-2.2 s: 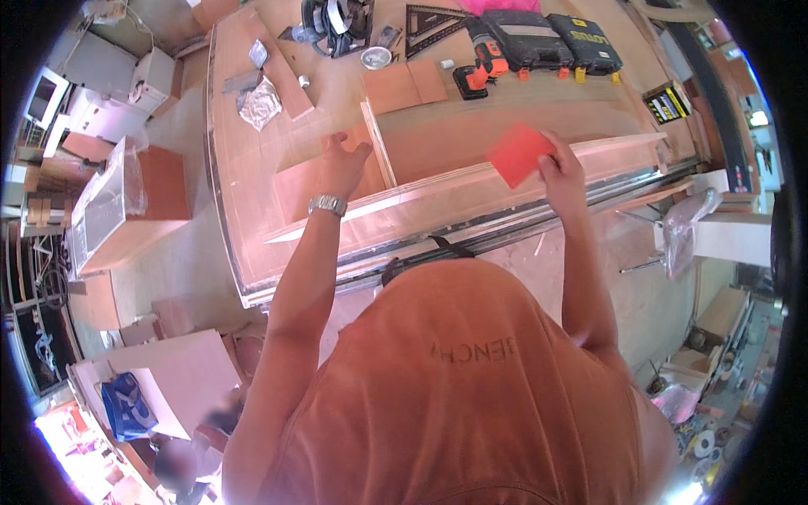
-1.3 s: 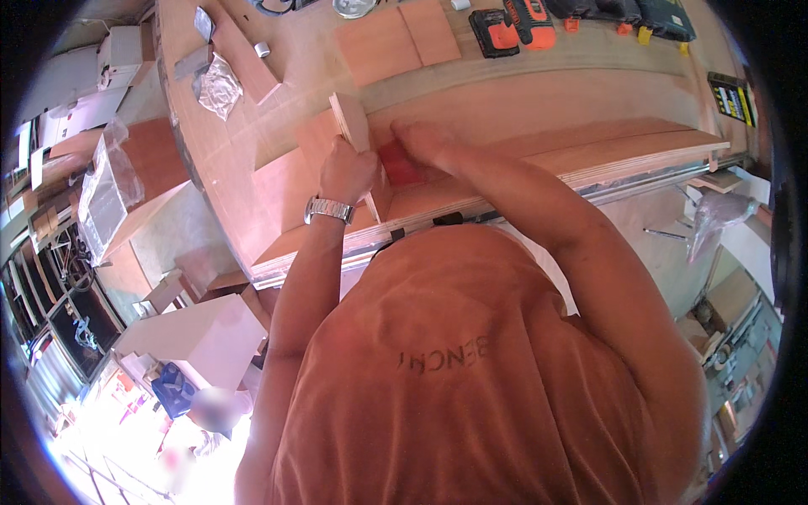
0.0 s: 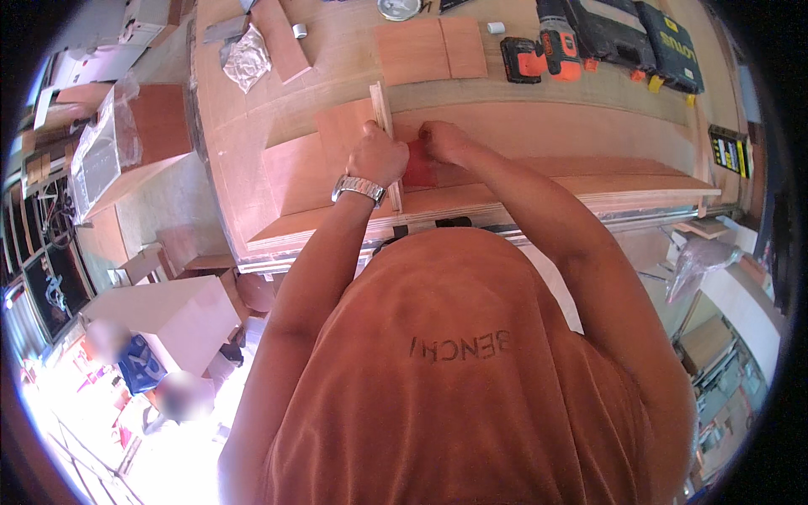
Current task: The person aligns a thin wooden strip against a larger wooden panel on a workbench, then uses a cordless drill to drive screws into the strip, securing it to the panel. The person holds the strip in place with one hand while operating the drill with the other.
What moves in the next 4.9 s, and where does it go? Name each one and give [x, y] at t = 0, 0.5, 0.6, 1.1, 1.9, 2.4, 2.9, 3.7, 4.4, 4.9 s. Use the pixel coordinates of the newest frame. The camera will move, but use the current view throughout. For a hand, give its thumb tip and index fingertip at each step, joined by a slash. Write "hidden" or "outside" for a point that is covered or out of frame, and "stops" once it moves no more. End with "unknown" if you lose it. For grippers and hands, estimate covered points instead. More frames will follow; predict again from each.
red square block: [420, 165] [428, 171] [429, 171] [401, 183] [404, 185] [404, 185] [404, 185] [417, 166] stops
thick plywood divider: [386, 144] [402, 135] [402, 137] [376, 141] [397, 136] [396, 137] [392, 139] [378, 143] stops
plain rectangular plywood panel: [342, 139] [342, 139] [342, 139] [347, 151] [356, 150] [357, 149] [355, 152] [342, 146] stops
left hand: [394, 144]/[370, 138] [412, 138]/[374, 117] [417, 136]/[376, 116] [365, 123]/[339, 104] [385, 139]/[326, 119] [371, 137]/[318, 121] [362, 131]/[318, 113] [378, 135]/[359, 117] [379, 135]/[355, 116] [384, 135]/[357, 108]
right hand: [426, 146]/[424, 140] [436, 138]/[433, 138] [436, 136]/[435, 138] [378, 166]/[404, 128] [394, 172]/[403, 129] [394, 170]/[391, 127] [389, 175]/[396, 133] [423, 143]/[420, 130] [409, 147]/[405, 139] [415, 141]/[412, 135]

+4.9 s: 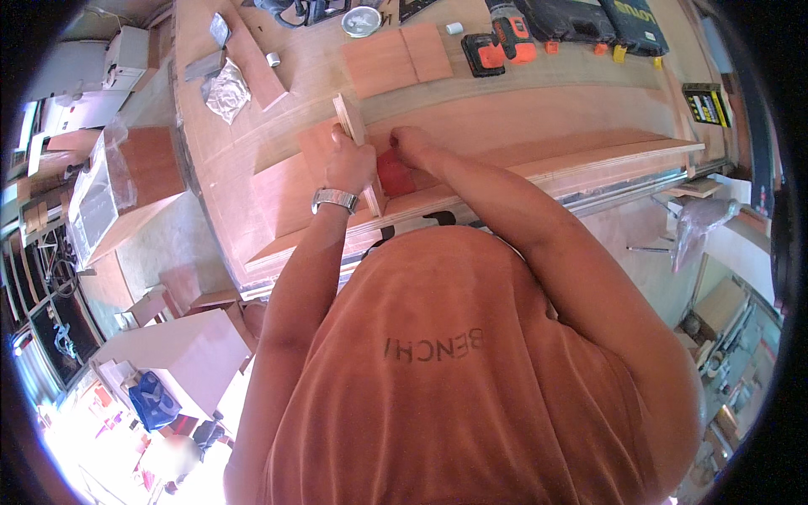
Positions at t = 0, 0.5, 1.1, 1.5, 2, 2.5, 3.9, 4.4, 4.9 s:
thick plywood divider: [360, 153] [359, 152] [340, 163] [340, 163] [353, 159] [363, 152] stops
grooved plywood panel: [396, 59] [396, 59] [396, 59] [396, 59] [396, 59] [396, 59] [400, 61] [433, 89] [453, 131]
left hand: [363, 146]/[335, 124] [361, 144]/[333, 121] [338, 156]/[320, 137] [336, 158]/[319, 136] [353, 149]/[334, 133] [369, 148]/[343, 132] [373, 150]/[347, 137] [371, 137]/[345, 135] [368, 133]/[344, 131]
right hand: [395, 149]/[392, 144] [394, 150]/[393, 145] [391, 150]/[386, 144] [383, 148]/[381, 144] [389, 150]/[387, 145] [399, 151]/[401, 141] [432, 78]/[446, 73] [480, 96]/[480, 97] [503, 137]/[506, 136]

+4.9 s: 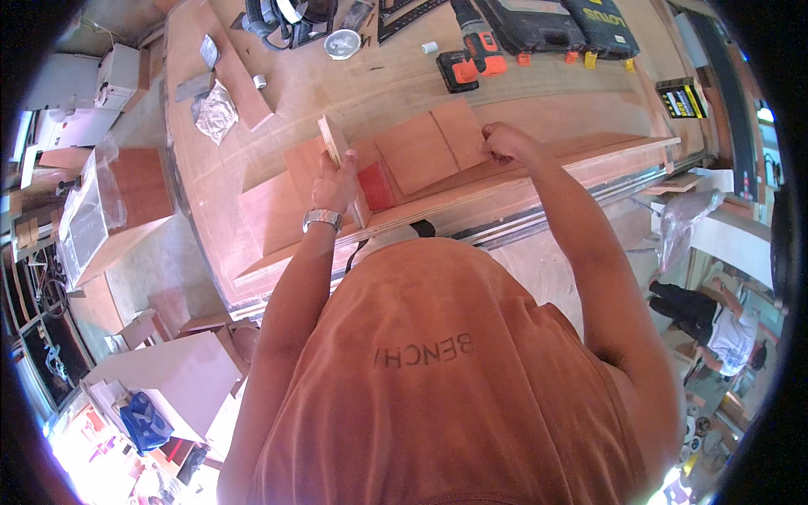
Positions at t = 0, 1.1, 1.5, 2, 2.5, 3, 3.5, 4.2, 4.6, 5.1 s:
grooved plywood panel: [432, 146] [426, 164] [425, 161] [414, 157] [432, 138] [413, 149] [412, 151] [404, 155] stops
left hand: [350, 151]/[328, 150] [352, 156]/[333, 158] [352, 152]/[333, 154] [355, 152]/[335, 149] [353, 149]/[331, 152] [354, 153]/[333, 152] [353, 152]/[333, 154] [355, 153]/[333, 154] [358, 152]/[325, 152] [350, 152]/[311, 149]
right hand: [480, 149]/[484, 148] [416, 136]/[417, 132] [415, 137]/[417, 136] [421, 137]/[414, 134] [464, 152]/[457, 153] [439, 157]/[439, 154] [435, 162]/[435, 153] [415, 131]/[409, 99] [413, 122]/[415, 102] [424, 145]/[436, 109]

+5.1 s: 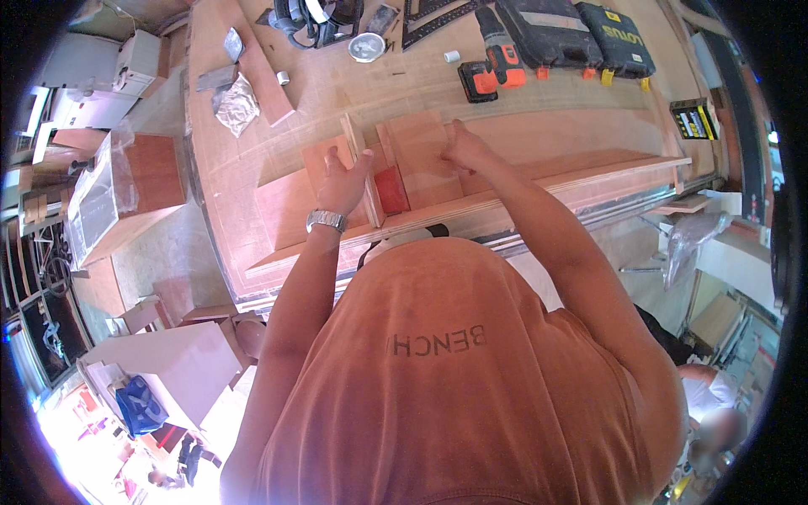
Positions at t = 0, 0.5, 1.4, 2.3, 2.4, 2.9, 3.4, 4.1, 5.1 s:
plain rectangular plywood panel: [322, 172] [322, 172] [322, 172] [322, 172] [322, 172] [322, 172] [322, 172] [322, 172] [340, 190]
left hand: [369, 154]/[330, 149] [356, 244]/[339, 206] [372, 231]/[368, 212] [334, 143]/[336, 112] [341, 141]/[346, 107] [347, 134]/[343, 114] [347, 136]/[347, 110] [339, 135]/[346, 108] [343, 141]/[349, 135]
right hand: [441, 152]/[455, 118] [419, 181]/[423, 162] [373, 181]/[387, 184] [379, 186]/[392, 172] [379, 188]/[391, 172] [388, 169]/[405, 156] [426, 159]/[436, 156] [430, 158]/[434, 161] [426, 163]/[438, 154]

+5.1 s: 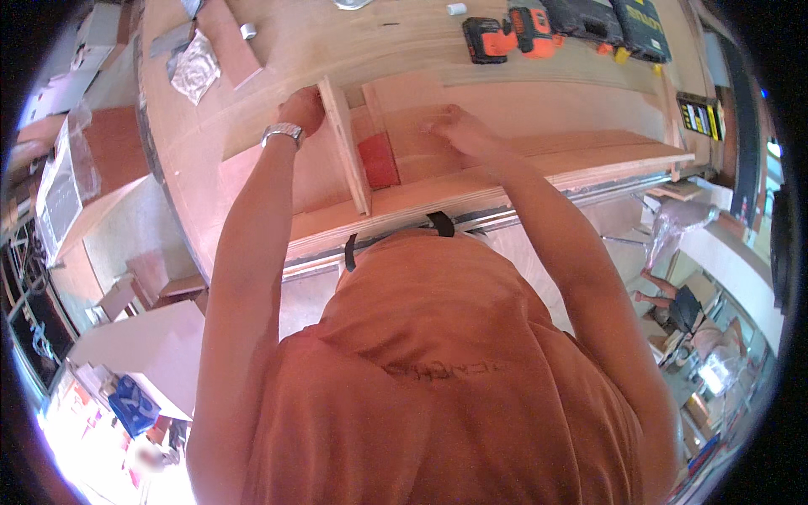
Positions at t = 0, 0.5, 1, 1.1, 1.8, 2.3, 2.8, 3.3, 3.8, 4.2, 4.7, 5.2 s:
left hand: [320, 98]/[327, 91] [330, 100]/[333, 94] [328, 106]/[327, 97] [326, 108]/[326, 98] [327, 108]/[327, 98] [327, 108]/[325, 99] [325, 110]/[322, 101] [323, 108]/[321, 101] [308, 130]/[283, 104] [308, 130]/[283, 106] [308, 132]/[284, 106] [318, 134]/[286, 109]
right hand: [420, 131]/[432, 117] [432, 124]/[446, 115] [429, 138]/[437, 114] [413, 141]/[421, 115] [337, 189]/[353, 136] [341, 189]/[349, 128] [340, 189]/[349, 126] [337, 188]/[348, 130] [337, 189]/[350, 117] [336, 186]/[348, 116] [337, 186]/[348, 114] [347, 188]/[353, 121]

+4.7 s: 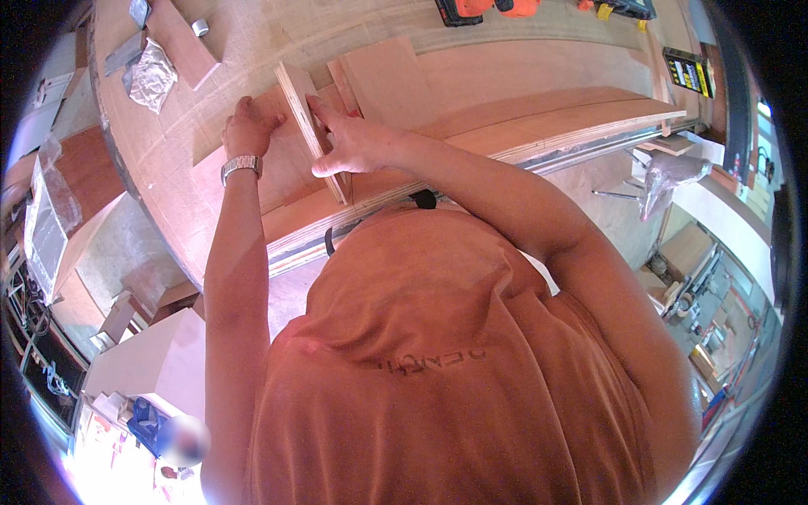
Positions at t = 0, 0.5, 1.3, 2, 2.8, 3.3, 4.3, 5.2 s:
thick plywood divider: [314, 133] [318, 130] [322, 126] [317, 122] [313, 113] [310, 114] [307, 121] [308, 128]
plain rectangular plywood panel: [284, 148] [287, 144] [299, 134] [276, 141] stops
left hand: [277, 119]/[249, 97] [287, 120]/[251, 100] [286, 117]/[249, 92] [299, 160]/[282, 159] [347, 155]/[326, 156] [338, 158]/[324, 164] [326, 169]/[318, 182] [329, 176]/[322, 189]
right hand: [312, 174]/[315, 96] [324, 174]/[322, 102] [334, 168]/[335, 91] [459, 168]/[462, 143] [461, 168]/[463, 151] [398, 137]/[396, 120] [355, 149]/[337, 127] [342, 137]/[327, 120]

